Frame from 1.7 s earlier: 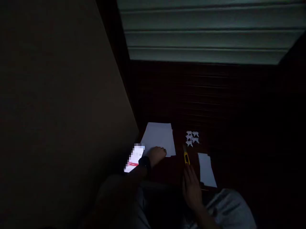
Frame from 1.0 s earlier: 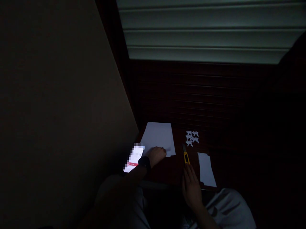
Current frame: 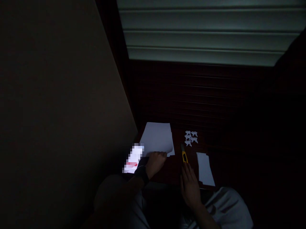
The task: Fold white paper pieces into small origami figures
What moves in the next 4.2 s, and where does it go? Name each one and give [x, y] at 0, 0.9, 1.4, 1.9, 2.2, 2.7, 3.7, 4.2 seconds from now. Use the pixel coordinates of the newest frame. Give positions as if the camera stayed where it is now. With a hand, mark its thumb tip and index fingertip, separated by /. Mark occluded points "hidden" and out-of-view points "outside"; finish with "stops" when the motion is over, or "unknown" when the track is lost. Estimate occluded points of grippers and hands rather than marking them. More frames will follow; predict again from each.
white paper sheet: [160, 140] [166, 159] [171, 163] [171, 164] [167, 165] stops
yellow utility knife: [185, 157] [185, 157] [185, 157] [185, 157] [185, 157] [183, 156] [206, 162] [205, 163]
left hand: [164, 158]/[165, 158] [169, 182]/[174, 175] [159, 163]/[157, 156] [159, 160]/[162, 161] [157, 159]/[159, 162] stops
right hand: [182, 177]/[182, 166] [178, 161]/[175, 160] [185, 165]/[182, 160] [185, 168]/[182, 166] [190, 165]/[189, 163] [184, 165]/[188, 159] [208, 171]/[212, 170] [205, 171]/[211, 169]

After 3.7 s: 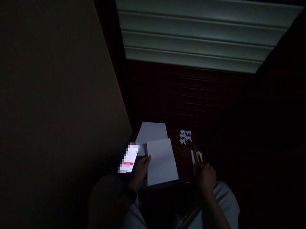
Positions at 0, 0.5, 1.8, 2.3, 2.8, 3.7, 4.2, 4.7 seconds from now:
white paper sheet: [162, 162] [162, 163] [171, 172] [174, 172] [173, 175] [174, 175] [171, 167] [170, 169]
left hand: [152, 157]/[153, 161] [152, 158]/[154, 159] [153, 155]/[156, 156] [153, 156]/[156, 158] [154, 158]/[155, 156] [153, 157]/[154, 156] [157, 156]/[160, 155] [163, 160]/[164, 161]
right hand: [201, 167]/[205, 166] [198, 167]/[204, 165] [181, 166]/[177, 166] [182, 165]/[179, 162] [183, 167]/[180, 164] [183, 169]/[180, 165] [181, 167]/[179, 163] [179, 171]/[177, 166]

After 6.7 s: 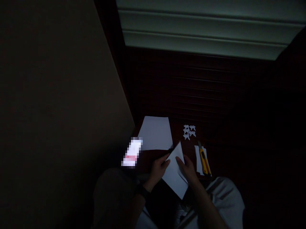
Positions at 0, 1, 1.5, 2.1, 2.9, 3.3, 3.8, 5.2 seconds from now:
white paper sheet: [176, 172] [173, 180] [171, 182] [171, 184] [170, 185] [171, 185] [170, 185] [176, 172]
left hand: [170, 160]/[170, 154] [172, 160]/[174, 154] [171, 160]/[174, 155] [171, 162]/[174, 156] [172, 163]/[175, 157] [172, 163]/[176, 157] [171, 163]/[175, 157] [171, 156]/[172, 150]
right hand: [180, 158]/[178, 155] [181, 158]/[178, 157] [180, 156]/[177, 155] [180, 154]/[178, 154] [181, 155]/[179, 156] [181, 156]/[180, 156] [181, 156]/[180, 156] [175, 151]/[174, 149]

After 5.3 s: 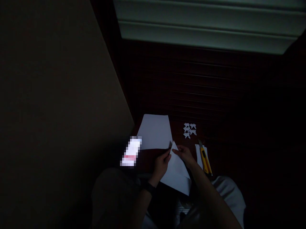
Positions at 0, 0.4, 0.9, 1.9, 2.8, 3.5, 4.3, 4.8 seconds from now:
right hand: [175, 151]/[174, 149] [177, 149]/[176, 147] [175, 153]/[175, 147] [175, 153]/[175, 149] [175, 153]/[175, 148] [173, 155]/[173, 150] [173, 157]/[171, 151] [172, 160]/[170, 151]

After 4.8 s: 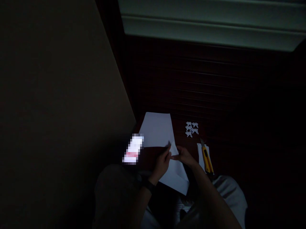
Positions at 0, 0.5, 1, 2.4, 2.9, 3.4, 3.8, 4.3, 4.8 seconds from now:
left hand: [171, 154]/[171, 146] [172, 149]/[173, 142] [171, 148]/[172, 141] [172, 152]/[174, 146] [174, 156]/[177, 147] stops
right hand: [173, 158]/[172, 149] [173, 159]/[170, 148] [173, 161]/[170, 151] [177, 144]/[177, 144] [182, 146]/[181, 143] [182, 144]/[181, 142] [182, 144]/[182, 142] [183, 143]/[182, 141] [186, 139]/[181, 140]

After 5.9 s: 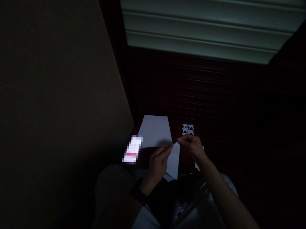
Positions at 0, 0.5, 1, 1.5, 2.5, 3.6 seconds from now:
white paper sheet: [172, 163] [171, 163] [172, 163] [172, 169] stops
right hand: [180, 140]/[179, 140] [179, 141]/[179, 140] [177, 143]/[176, 143] [177, 143]/[178, 145] [176, 139]/[177, 140] [175, 144]/[175, 147]

